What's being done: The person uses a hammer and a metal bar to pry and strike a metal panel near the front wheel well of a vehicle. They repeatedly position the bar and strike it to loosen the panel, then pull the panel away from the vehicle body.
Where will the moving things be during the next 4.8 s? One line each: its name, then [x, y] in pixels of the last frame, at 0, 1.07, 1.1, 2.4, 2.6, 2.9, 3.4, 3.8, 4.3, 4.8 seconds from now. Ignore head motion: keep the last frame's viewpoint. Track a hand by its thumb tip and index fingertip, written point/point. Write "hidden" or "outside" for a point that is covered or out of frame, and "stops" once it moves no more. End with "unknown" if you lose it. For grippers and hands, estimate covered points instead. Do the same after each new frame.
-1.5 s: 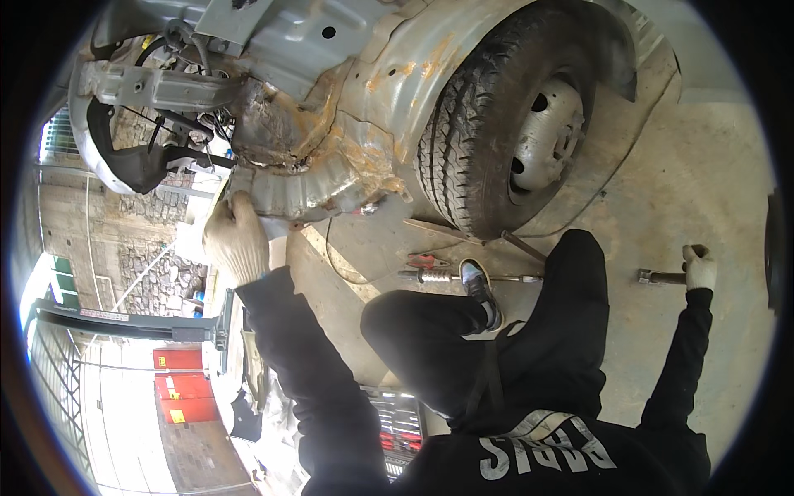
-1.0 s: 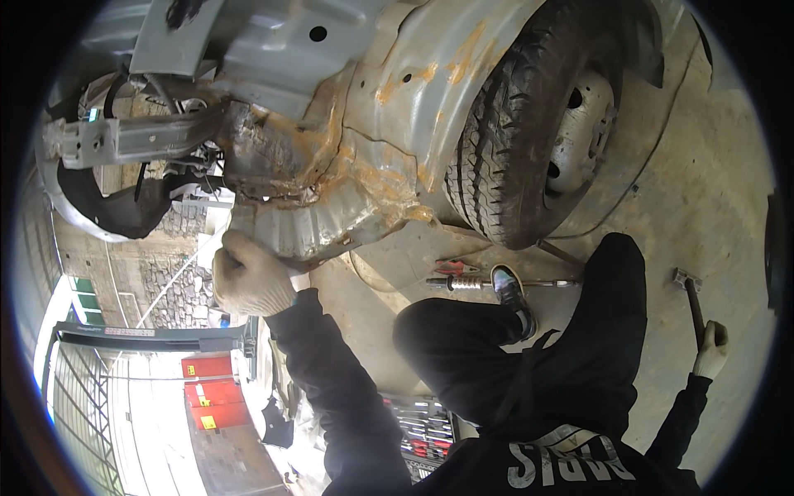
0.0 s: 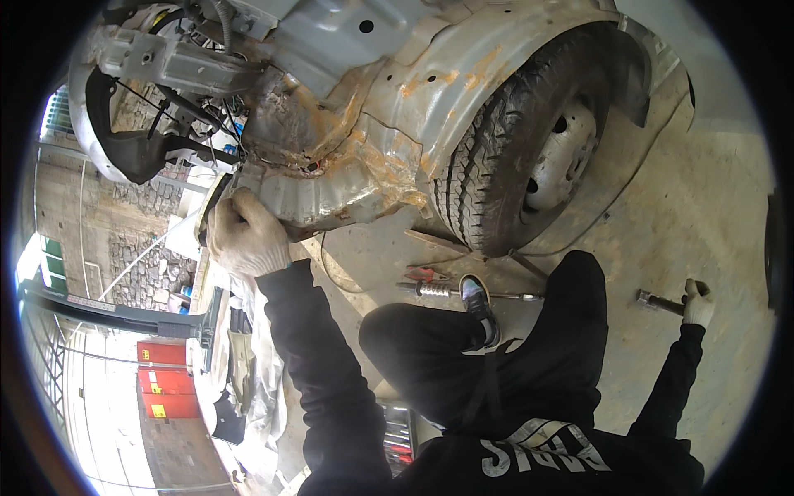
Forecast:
short sledgehammer with wooden handle: [664, 304] [669, 308] [669, 308] [578, 325] stops
left hand: [238, 190]/[241, 206] [191, 223]/[211, 198] [173, 230]/[198, 199] [275, 157]/[266, 143] [274, 159]/[264, 148] [272, 159]/[265, 146] [264, 163]/[262, 157] [267, 172]/[259, 164] [270, 163]/[266, 153] [273, 154]/[268, 147]
right hand: [691, 277]/[692, 282] [695, 293]/[695, 298] [697, 291]/[696, 295] [578, 358]/[588, 359] [587, 346]/[598, 346] [589, 349]/[597, 347] [582, 345]/[591, 343] stops

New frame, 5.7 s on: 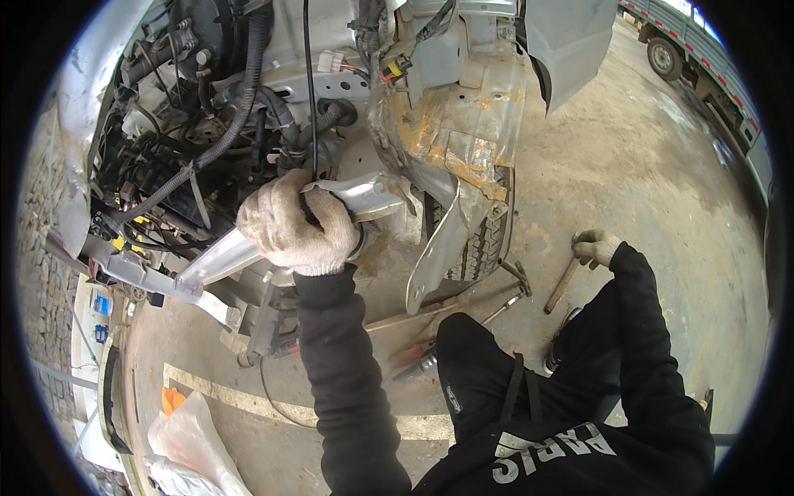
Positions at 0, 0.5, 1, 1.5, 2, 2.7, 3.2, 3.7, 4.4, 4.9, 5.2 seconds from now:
left hand: [311, 193]/[307, 172] [299, 168]/[296, 156] [305, 187]/[300, 172] [297, 165]/[293, 156] [298, 183]/[291, 170] [284, 196]/[256, 187] [306, 195]/[273, 183] [316, 303]/[282, 238] [374, 202]/[366, 258] [252, 194]/[256, 182] [308, 201]/[272, 180]
right hand: [576, 247]/[574, 248] [569, 245]/[567, 245] [571, 247]/[570, 246] [563, 246]/[562, 246] [560, 256]/[558, 255] [506, 364]/[501, 359] [498, 362]/[493, 359] [488, 355]/[480, 351] [491, 351]/[485, 347] [497, 336]/[491, 331] [504, 344]/[498, 337]

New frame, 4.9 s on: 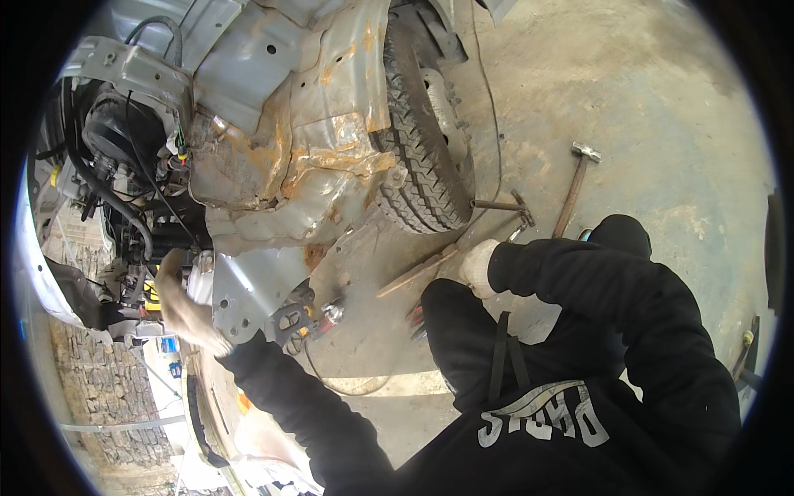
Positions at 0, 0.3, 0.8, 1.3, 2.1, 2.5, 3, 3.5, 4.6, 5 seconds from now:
left hand: [164, 281]/[178, 257] [220, 247]/[184, 252] [215, 253]/[180, 258] [221, 241]/[186, 242] [220, 231]/[188, 231] [217, 233]/[188, 234] unknown
right hand: [481, 289]/[477, 283] [489, 297]/[486, 289] [478, 303]/[471, 296] [481, 299]/[476, 291] [429, 172]/[406, 147] [403, 166]/[382, 163] [415, 155]/[366, 148] [404, 145]/[365, 151] [409, 204]/[380, 194] [413, 215]/[378, 207]

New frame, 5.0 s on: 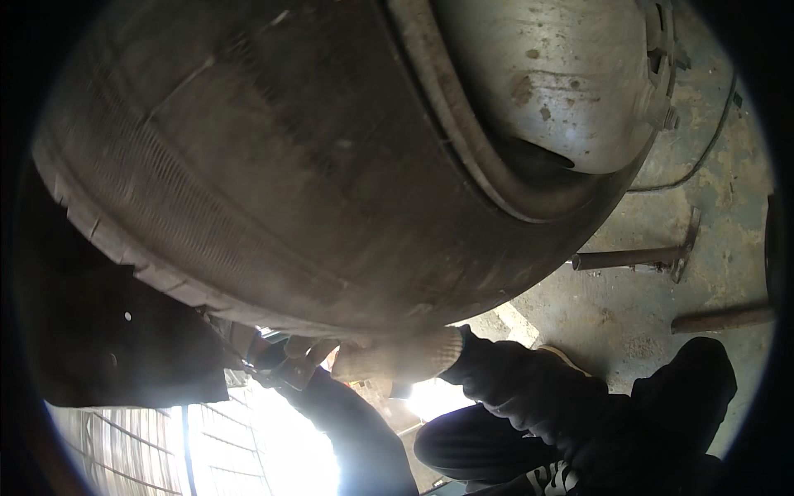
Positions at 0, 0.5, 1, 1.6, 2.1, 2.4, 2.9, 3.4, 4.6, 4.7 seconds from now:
short sledgehammer with wooden handle: [726, 319] [726, 319] [726, 319] [726, 319] [726, 319] [726, 319] [741, 287] [753, 249] [343, 400] [339, 397]
long-handled pick hammer: [634, 258] [634, 258] [634, 258] [654, 260] [706, 387] [663, 485] outside hidden [355, 355] [345, 340]
left hand: [205, 314]/[191, 305] [226, 311]/[214, 300] [275, 273]/[266, 261] [564, 332]/[565, 326] [617, 314]/[622, 298] [642, 305]/[647, 290] [733, 327]/[737, 311] [733, 305]/[728, 289] [332, 378]/[330, 383] [338, 375]/[336, 381]
right hand: [346, 369]/[304, 350] [341, 340]/[315, 329] [521, 274]/[512, 269] [672, 203]/[669, 206] [756, 248]/[748, 222] unknown

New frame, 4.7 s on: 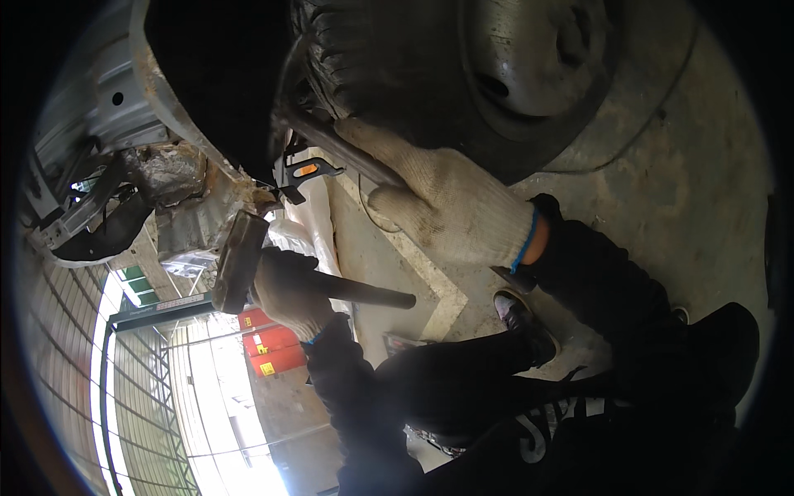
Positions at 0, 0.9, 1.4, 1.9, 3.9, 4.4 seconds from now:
short sledgehammer with wooden handle: [298, 278] [300, 264] [305, 262] [303, 264] [284, 258] [283, 259]
long-handled pick hammer: [354, 159] [338, 187] [348, 157] [355, 162] [381, 90] [410, 108]
left hand: [303, 251]/[299, 260] [329, 237]/[323, 248] [318, 234]/[315, 244] [325, 235]/[318, 244] [296, 229]/[296, 240] [304, 233]/[300, 244]
right hand: [387, 195]/[359, 136] [366, 213]/[325, 149] [403, 204]/[373, 116] [412, 214]/[375, 149] [416, 204]/[408, 99] [390, 250]/[359, 221]

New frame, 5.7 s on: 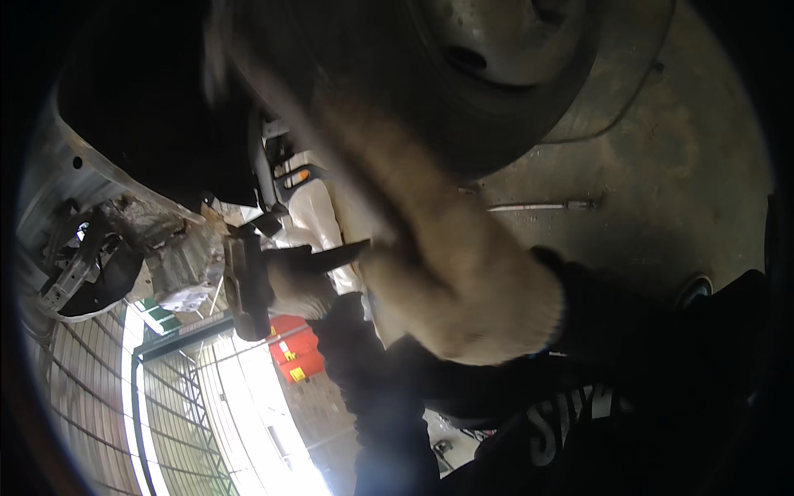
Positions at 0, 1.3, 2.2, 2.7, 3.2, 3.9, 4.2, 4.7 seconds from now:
long-handled pick hammer: [316, 143] [328, 205] [320, 243] [325, 234] [328, 115] [328, 249] [312, 191] [319, 252]
left hand: [283, 246]/[291, 251] [293, 243]/[300, 246] [278, 242]/[284, 243] [279, 231]/[282, 238] [285, 238]/[288, 241] [286, 234]/[287, 235] [299, 242]/[298, 241] [291, 243]/[296, 247]
right hand: [390, 231]/[359, 141] [378, 267]/[364, 298] [381, 287]/[357, 236] [390, 301]/[370, 277] [396, 282]/[384, 253] [358, 309]/[363, 304] [363, 273]/[360, 284] [360, 284]/[362, 303]

